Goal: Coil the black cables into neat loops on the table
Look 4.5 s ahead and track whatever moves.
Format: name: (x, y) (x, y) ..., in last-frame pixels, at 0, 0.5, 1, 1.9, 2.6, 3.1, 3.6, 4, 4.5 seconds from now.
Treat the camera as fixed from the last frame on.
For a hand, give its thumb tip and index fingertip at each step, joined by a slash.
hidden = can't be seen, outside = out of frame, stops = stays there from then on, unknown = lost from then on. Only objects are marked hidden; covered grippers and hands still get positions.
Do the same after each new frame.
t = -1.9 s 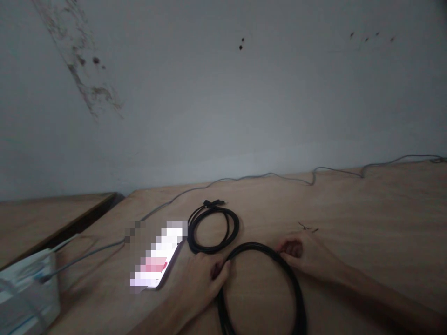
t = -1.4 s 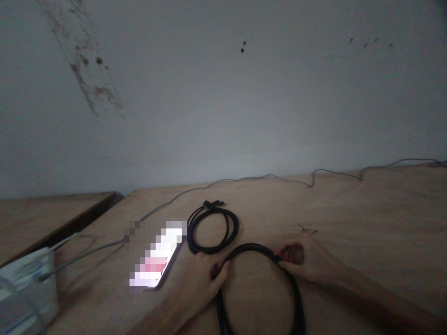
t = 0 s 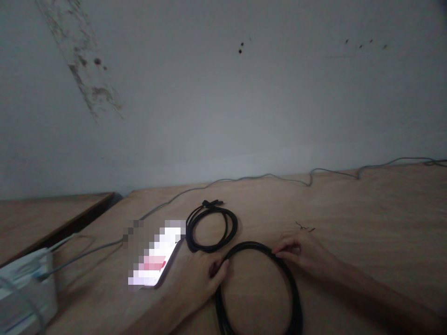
right hand: (276, 253)/(273, 257) (282, 253)/(274, 261) (271, 258)/(279, 258) (279, 255)/(282, 257) (279, 262)/(281, 258) (281, 256)/(281, 258) (280, 251)/(274, 256) (270, 236)/(285, 256) (276, 255)/(281, 261)

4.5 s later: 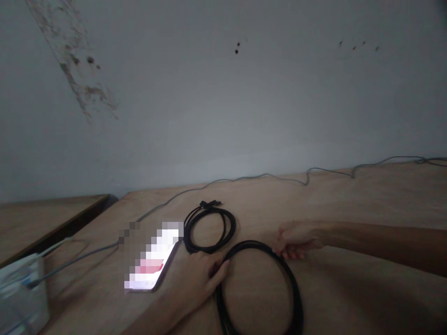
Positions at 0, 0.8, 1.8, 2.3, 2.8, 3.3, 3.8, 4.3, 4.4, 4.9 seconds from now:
black coiled cable: (259, 289) (260, 289) (260, 289) (258, 289) (259, 289) (258, 287) (260, 279) (257, 279) (258, 279) (258, 272)
thin black twist tie: (274, 248) hidden (276, 246) (274, 245) (271, 244) (269, 243) (261, 232) (248, 231) (249, 231) hidden
left hand: (229, 261)/(218, 278) (229, 262)/(218, 278) (229, 263)/(218, 278) (228, 262)/(219, 278) (228, 263)/(217, 278) (226, 258)/(212, 277) (225, 254)/(216, 271) (212, 280)/(226, 269) (212, 283)/(226, 269) (219, 301)/(230, 285)
right hand: (274, 255)/(280, 260) (276, 252)/(272, 257) (274, 246)/(280, 256) (275, 249)/(278, 252) (276, 248)/(272, 252) (279, 265)/(289, 262) (279, 253)/(283, 248) (279, 224)/(274, 225) (291, 220)/(280, 217) (304, 237)/(296, 236)

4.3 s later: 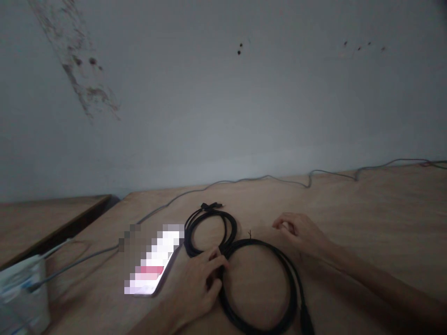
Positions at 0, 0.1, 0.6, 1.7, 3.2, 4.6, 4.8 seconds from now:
black coiled cable: (259, 286) (260, 285) (263, 278) (272, 271) (265, 236) (264, 228) (264, 228)
left hand: (213, 286)/(228, 274) (213, 289)/(227, 275) (220, 307)/(232, 291) (235, 276)/(239, 267) (213, 254)/(217, 249) (209, 256)/(213, 235) (209, 258)/(215, 236)
right hand: (282, 228)/(276, 229) (294, 225)/(283, 221) (307, 241)/(298, 241) (289, 269)/(283, 256) (283, 264)/(278, 255) (266, 264)/(263, 249) (265, 265)/(261, 249)

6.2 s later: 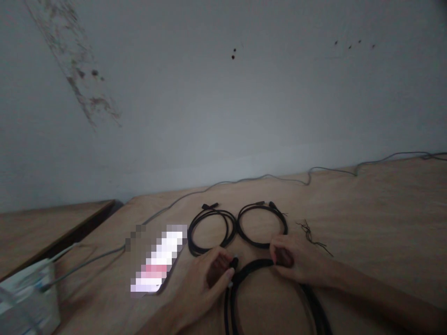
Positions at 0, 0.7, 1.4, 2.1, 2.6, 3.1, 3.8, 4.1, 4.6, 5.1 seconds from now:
black coiled cable: (274, 306) (275, 300) (279, 301) (277, 298) (275, 291) (276, 291) (275, 291) (275, 291) (275, 292) (271, 295)
thin black twist tie: (320, 245) hidden hidden hidden (310, 231) (307, 232) (311, 235) (310, 235) (297, 232) (289, 238)
left hand: (233, 270)/(233, 265) (234, 272)/(241, 261) (236, 280)/(243, 269) (243, 307)/(246, 273) (248, 303)/(239, 275) (244, 298)/(238, 273) (245, 303)/(239, 274) (245, 302)/(239, 273) (245, 302)/(237, 277) (234, 292)/(233, 277)
right hand: (281, 269)/(276, 263) (274, 249)/(272, 249) (283, 266)/(283, 261) (284, 233)/(277, 237) (315, 238)/(318, 239) (313, 239)/(313, 243) (314, 238)/(311, 241) (307, 236)/(317, 245) (301, 232)/(298, 238) (303, 233)/(290, 240)

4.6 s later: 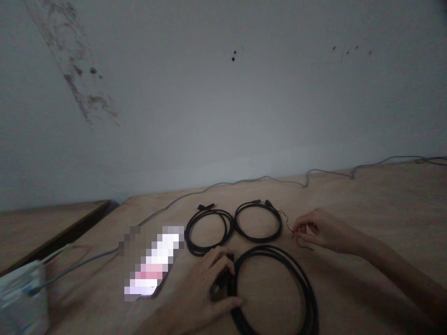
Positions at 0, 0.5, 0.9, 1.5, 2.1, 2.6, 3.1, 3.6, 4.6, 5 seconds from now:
black coiled cable: (272, 295) (269, 299) (262, 299) (258, 301) (257, 295) (256, 297) (257, 294) (258, 299) stops
thin black twist tie: (295, 234) (287, 241) (285, 247) (291, 240) (284, 247) (276, 248) (272, 259) (265, 262) (263, 257) (263, 248)
left hand: (242, 306)/(234, 280) (231, 296)/(230, 280) (228, 279)/(219, 273) (219, 284)/(223, 267) (219, 278)/(224, 260) (220, 273)/(224, 262) (220, 269)/(221, 263) (223, 272)/(223, 260) (222, 274)/(224, 261) (223, 272)/(225, 256)
right hand: (299, 234)/(296, 240) (300, 236)/(287, 242) (299, 237)/(285, 247) (300, 233)/(287, 238) (291, 239)/(288, 253) (276, 248)/(273, 244) (275, 246)/(270, 227) (270, 248)/(266, 242) (266, 258)/(262, 260) (266, 249)/(262, 249)

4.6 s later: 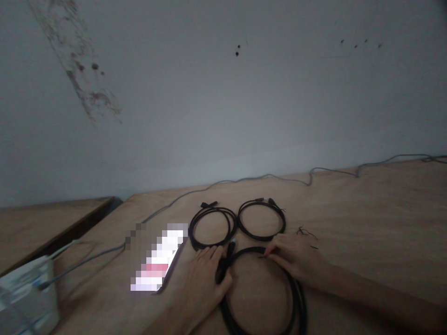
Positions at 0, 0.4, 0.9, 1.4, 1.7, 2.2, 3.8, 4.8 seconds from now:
thin black twist tie: (267, 255) (267, 246) (269, 261) (272, 244) (271, 241) (270, 239) hidden (275, 238)
right hand: (270, 256)/(266, 258) (270, 247)/(265, 247) (272, 265)/(268, 270) (271, 244)/(270, 249) (271, 244)/(272, 248) (270, 244)/(264, 244) unknown

